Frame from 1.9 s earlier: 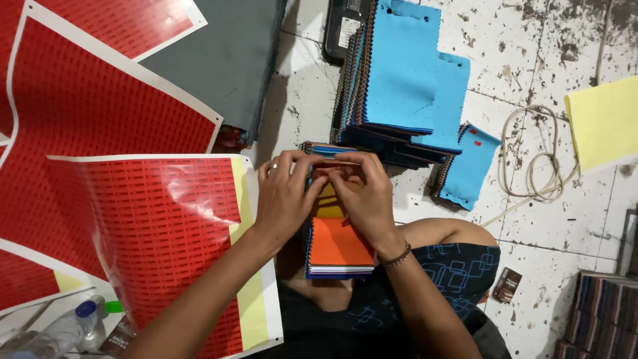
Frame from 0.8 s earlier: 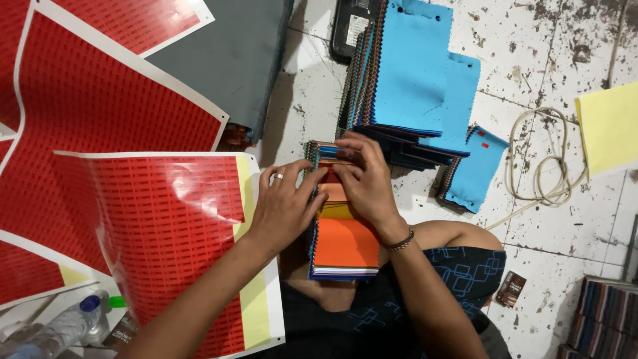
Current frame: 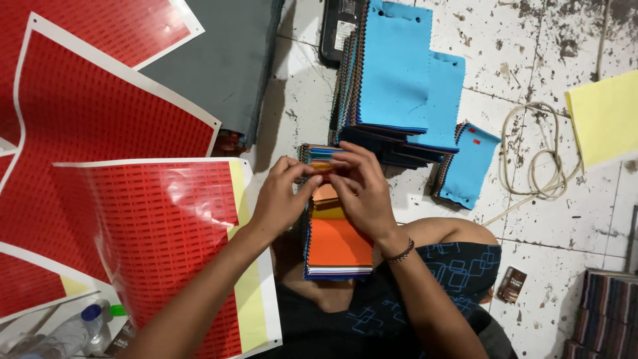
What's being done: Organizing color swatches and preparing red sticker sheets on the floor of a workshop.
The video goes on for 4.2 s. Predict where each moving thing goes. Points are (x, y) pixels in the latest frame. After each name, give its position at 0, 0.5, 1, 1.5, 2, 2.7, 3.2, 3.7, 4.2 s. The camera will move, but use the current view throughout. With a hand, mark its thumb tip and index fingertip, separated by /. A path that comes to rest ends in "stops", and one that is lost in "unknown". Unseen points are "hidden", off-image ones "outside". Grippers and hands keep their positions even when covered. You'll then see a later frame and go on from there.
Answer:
red sticker sheet with yellow strip: (177, 251) (177, 251) (177, 251) (177, 251) (177, 251) (164, 270) (168, 264) (165, 268) (163, 273)
left hand: (321, 180)/(314, 174) (326, 182)/(319, 172) (312, 276)/(320, 263) (315, 274)/(319, 257) (314, 283)/(320, 251) (198, 256)/(171, 217) (198, 251)/(186, 225) (196, 253)/(179, 219) (187, 250)/(183, 216)
right hand: (332, 178)/(334, 155) (372, 172)/(364, 158) (344, 200)/(340, 187) (325, 179)/(314, 163) (328, 166)/(322, 147) (201, 258)/(199, 221) (202, 245)/(206, 229) (213, 237)/(211, 235) (190, 255)/(218, 185)

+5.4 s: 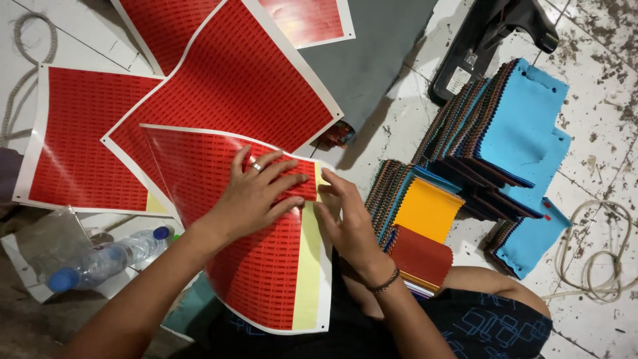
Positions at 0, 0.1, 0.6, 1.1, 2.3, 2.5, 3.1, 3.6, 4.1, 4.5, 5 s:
red sticker sheet with yellow strip: (253, 221) (253, 221) (255, 221) (246, 226) (244, 225) (243, 224) (243, 227) (242, 227) (243, 227) (253, 225) (253, 226)
left hand: (302, 201)/(302, 179) (301, 202)/(300, 180) (298, 192)/(303, 177) (291, 203)/(294, 178) (290, 206)/(292, 171) (290, 205)/(291, 170) (294, 202)/(300, 175) (295, 202)/(297, 181) (294, 202)/(290, 185) (306, 208)/(305, 180) (301, 204)/(300, 183)
right hand: (317, 204)/(325, 171) (315, 202)/(323, 172) (313, 212)/(317, 189) (324, 201)/(328, 174) (314, 201)/(304, 173) (311, 197)/(317, 161) (340, 189)/(375, 147) (302, 199)/(297, 172) (299, 196)/(284, 177) (311, 196)/(313, 164) (302, 195)/(294, 169)

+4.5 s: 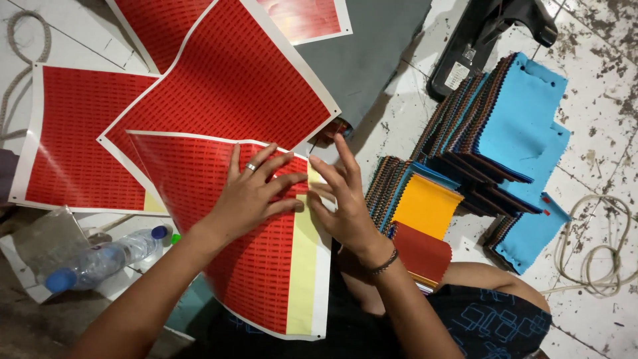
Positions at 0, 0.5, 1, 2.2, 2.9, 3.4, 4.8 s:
red sticker sheet with yellow strip: (249, 224) (249, 225) (248, 225) (246, 225) (216, 210) stops
left hand: (303, 206)/(302, 178) (298, 202)/(297, 181) (295, 209)/(296, 182) (314, 206)/(312, 198) (353, 201)/(358, 202) (400, 195)/(404, 183) (418, 183)/(420, 172)
right hand: (308, 194)/(309, 162) (299, 193)/(290, 166) (296, 199)/(273, 180) (330, 197)/(355, 169) (365, 207)/(416, 175) (448, 194)/(447, 186) (427, 187)/(426, 185)

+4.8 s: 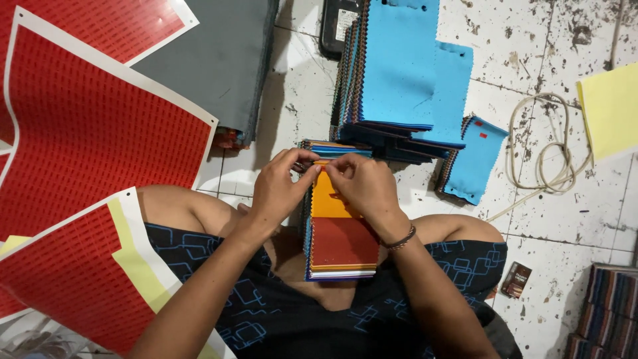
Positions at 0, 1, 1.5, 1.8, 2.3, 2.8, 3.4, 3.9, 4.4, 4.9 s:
left hand: (318, 169)/(317, 157) (320, 193)/(315, 191) (317, 195)/(312, 188) (316, 194)/(312, 189) (318, 194)/(311, 189) (319, 195)/(314, 180) (318, 194)/(317, 177) (319, 187)/(318, 179) (318, 197)/(311, 195) (315, 195)/(316, 178)
right hand: (333, 168)/(334, 164) (340, 174)/(340, 150) (346, 174)/(343, 138) (348, 173)/(344, 140) (329, 174)/(332, 149) (331, 170)/(335, 147) (329, 172)/(334, 146) (332, 188)/(339, 158) (331, 175)/(334, 141) (328, 169)/(329, 141)

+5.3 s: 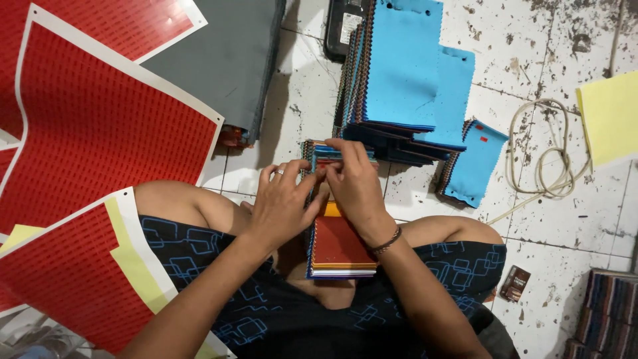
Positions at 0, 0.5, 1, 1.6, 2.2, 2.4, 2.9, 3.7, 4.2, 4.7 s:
multicolored fabric swatch book: (341, 212) (342, 214) (343, 214) (341, 213) (343, 212) (342, 213) (344, 214) (348, 218) (338, 226) (311, 235)
red sticker sheet with yellow strip: (92, 283) (92, 283) (92, 283) (92, 283) (92, 283) (92, 283) (92, 283) (92, 283) (92, 283) (100, 324)
left hand: (322, 195)/(318, 177) (324, 183)/(323, 176) (322, 187)/(325, 186) (325, 195)/(321, 191) (324, 199)/(323, 169) (322, 200)/(317, 174) (330, 176)/(318, 168) (340, 200)/(335, 192) (316, 274)/(324, 263) (143, 285)/(78, 248)
right hand: (329, 169)/(328, 140) (337, 181)/(344, 151) (359, 176)/(371, 150) (333, 167)/(334, 141) (332, 169)/(329, 145) (329, 167)/(323, 143) (340, 175)/(345, 150) (379, 171)/(376, 156) (336, 236)/(330, 226) (289, 239)/(285, 222)

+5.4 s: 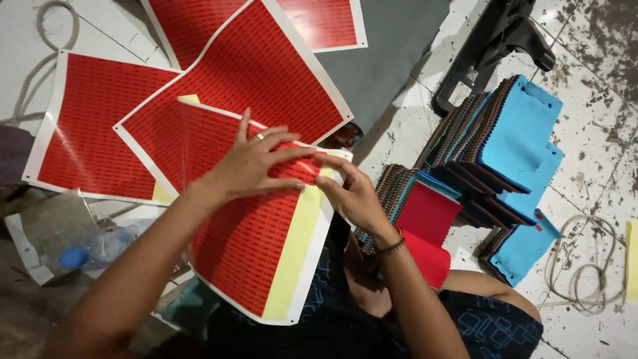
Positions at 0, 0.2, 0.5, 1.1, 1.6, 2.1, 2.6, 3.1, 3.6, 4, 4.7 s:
red sticker sheet with yellow strip: (254, 207) (255, 208) (256, 212) (262, 211) (270, 217) (275, 220) (279, 223) (281, 226) (285, 227) (288, 226) (293, 226)
left hand: (305, 189)/(311, 152) (298, 165)/(294, 117) (284, 176)/(273, 161) (291, 170)/(275, 162) (313, 185)/(287, 170) (321, 196)/(298, 178) (318, 196)/(303, 185) (326, 190)/(321, 186) (329, 189)/(328, 183) (331, 188)/(330, 177) (328, 176)/(337, 144)
right hand: (316, 179)/(318, 152) (313, 165)/(315, 137) (315, 167)/(322, 143) (306, 187)/(315, 166) (313, 194)/(323, 177) (314, 197)/(320, 188) (319, 201)/(321, 201) (319, 208)/(328, 198) (321, 211)/(328, 208) (328, 211)/(336, 210) (337, 202)/(359, 191)

